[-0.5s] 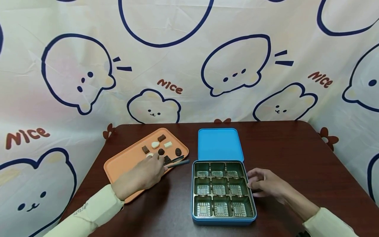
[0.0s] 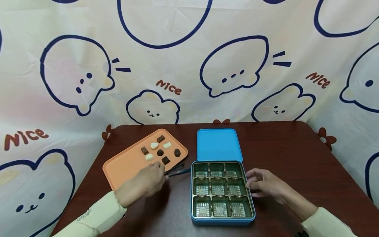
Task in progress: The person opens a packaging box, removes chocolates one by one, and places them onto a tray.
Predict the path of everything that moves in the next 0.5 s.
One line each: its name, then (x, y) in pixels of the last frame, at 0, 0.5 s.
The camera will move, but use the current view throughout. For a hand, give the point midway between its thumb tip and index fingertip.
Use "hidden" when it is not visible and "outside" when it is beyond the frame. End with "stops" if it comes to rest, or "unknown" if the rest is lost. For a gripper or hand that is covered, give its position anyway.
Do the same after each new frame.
left hand: (161, 175) (161, 185)

